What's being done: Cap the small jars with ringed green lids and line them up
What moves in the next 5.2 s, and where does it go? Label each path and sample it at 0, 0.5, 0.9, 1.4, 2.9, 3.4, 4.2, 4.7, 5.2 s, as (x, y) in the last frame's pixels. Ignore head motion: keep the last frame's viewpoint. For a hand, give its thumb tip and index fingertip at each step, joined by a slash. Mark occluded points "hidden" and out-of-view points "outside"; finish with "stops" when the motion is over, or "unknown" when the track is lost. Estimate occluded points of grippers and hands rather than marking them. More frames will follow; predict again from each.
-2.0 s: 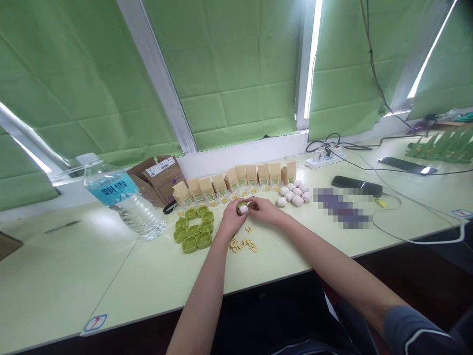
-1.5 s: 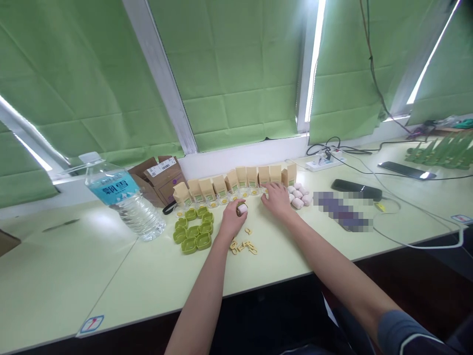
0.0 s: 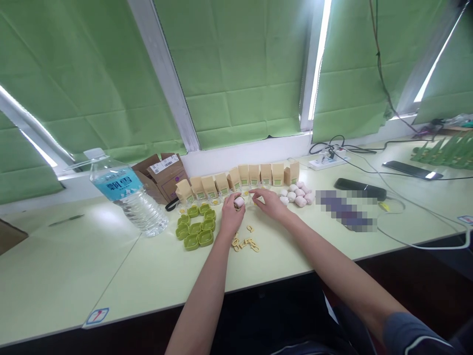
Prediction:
green lid with yellow ring: (238, 205) (236, 205) (238, 204) (239, 203) (243, 203) (245, 202) stops
small clear jar: (256, 198) (252, 202) (250, 205) (251, 202) (248, 205) (248, 203) (250, 204) (249, 201) (248, 197)
left hand: (243, 206)/(242, 194) (241, 204)/(240, 193) (243, 203)/(242, 191) (245, 201)/(245, 192) (241, 199)/(244, 194) (243, 200)/(246, 195) (252, 210)/(251, 193) (247, 201)/(240, 189) (247, 198)/(243, 191)
right hand: (256, 199)/(248, 192) (250, 208)/(247, 193) (250, 213)/(250, 196) (248, 212)/(246, 195) (245, 210)/(247, 198) (245, 208)/(248, 198) (247, 205)/(248, 195) stops

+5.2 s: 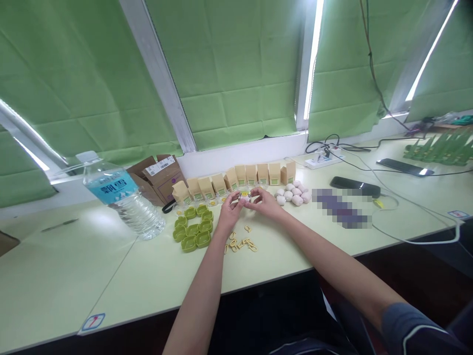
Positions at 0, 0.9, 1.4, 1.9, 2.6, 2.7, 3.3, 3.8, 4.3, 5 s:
small clear jar: (245, 197) (245, 198) (245, 204) (247, 206) (246, 207) (245, 207) (242, 208) (248, 208) stops
green square lid: (207, 217) (207, 217) (207, 217) (207, 217) (207, 217) (207, 217) (207, 217) (208, 215) (208, 213) (224, 203)
left hand: (243, 199)/(240, 192) (245, 200)/(241, 192) (246, 204)/(242, 196) (247, 206)/(244, 198) (248, 207)/(245, 199) (249, 207)/(246, 199) (238, 205)/(240, 197) (213, 210)/(209, 205) (212, 213)/(208, 206) (228, 206)/(228, 197)
right hand: (244, 204)/(249, 195) (244, 205)/(248, 194) (244, 209)/(244, 198) (247, 209)/(246, 201) (249, 205)/(245, 201) (249, 202)/(245, 200) (244, 211)/(244, 216) (257, 193)/(255, 197) (263, 193)/(261, 194) (248, 236)/(248, 227)

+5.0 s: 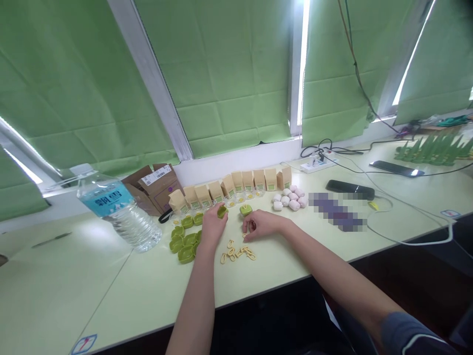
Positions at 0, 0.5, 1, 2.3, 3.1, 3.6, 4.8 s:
green square lid: (222, 211) (234, 217) (233, 216) (236, 208) stops
small yellow ring: (245, 238) (241, 231) (241, 226) (241, 210) stops
left hand: (226, 213)/(225, 204) (236, 221)/(237, 208) (235, 219)/(234, 206) (240, 215)/(239, 201) (238, 215)/(239, 202) (240, 217)/(241, 203) (240, 218)/(242, 205)
right hand: (247, 243)/(247, 234) (246, 236)/(242, 234) (243, 232)/(242, 230) (244, 213)/(241, 211) (243, 213)/(240, 210) (244, 211)/(242, 209) (243, 212)/(241, 213)

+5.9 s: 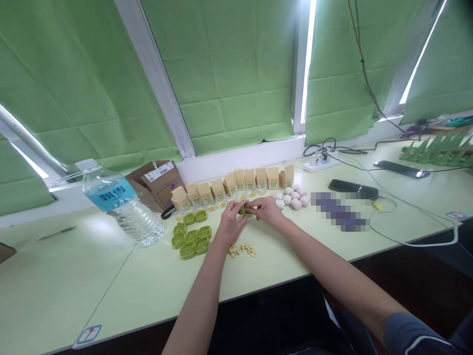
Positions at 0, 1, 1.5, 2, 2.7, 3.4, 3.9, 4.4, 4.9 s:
right hand: (245, 210)/(243, 210) (244, 206)/(242, 207) (245, 209)/(241, 208) (246, 207)/(245, 209) (246, 206)/(244, 210) (245, 204)/(242, 199) (245, 206)/(244, 201) stops

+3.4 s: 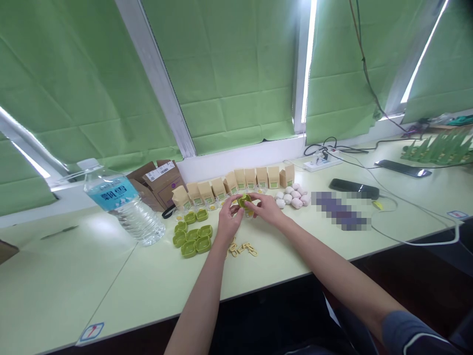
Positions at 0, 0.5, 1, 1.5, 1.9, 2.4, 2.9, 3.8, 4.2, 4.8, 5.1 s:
right hand: (245, 203)/(243, 198) (246, 205)/(244, 201) (246, 207)/(243, 202) (246, 209)/(242, 203) (248, 209)/(242, 203) (247, 211)/(241, 205) (248, 211)/(241, 205) (248, 209)/(242, 206) (250, 205)/(245, 200) (274, 196)/(273, 190) (276, 201)/(270, 193)

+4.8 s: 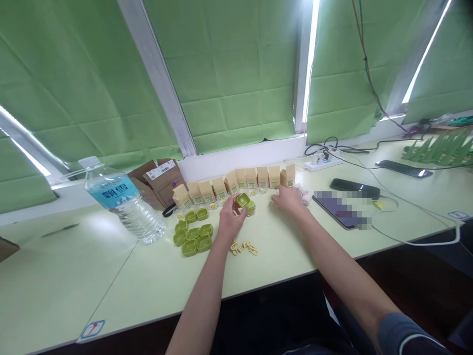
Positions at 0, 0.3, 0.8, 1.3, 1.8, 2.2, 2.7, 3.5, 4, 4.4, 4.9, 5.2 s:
pale pink egg-shaped ball: (277, 195) (275, 195) (254, 195) (245, 199) stops
left hand: (245, 208)/(240, 194) (245, 209)/(241, 195) (244, 209)/(241, 195) (243, 208)/(240, 194) (240, 208)/(240, 194) (240, 209)/(241, 195) (240, 209)/(240, 195) (242, 202)/(242, 197) stops
right hand: (275, 195)/(274, 189) (277, 200)/(270, 192) (253, 197)/(251, 190) (247, 202)/(247, 195) (246, 203)/(245, 194) (246, 205)/(246, 197) (244, 206)/(241, 198) stops

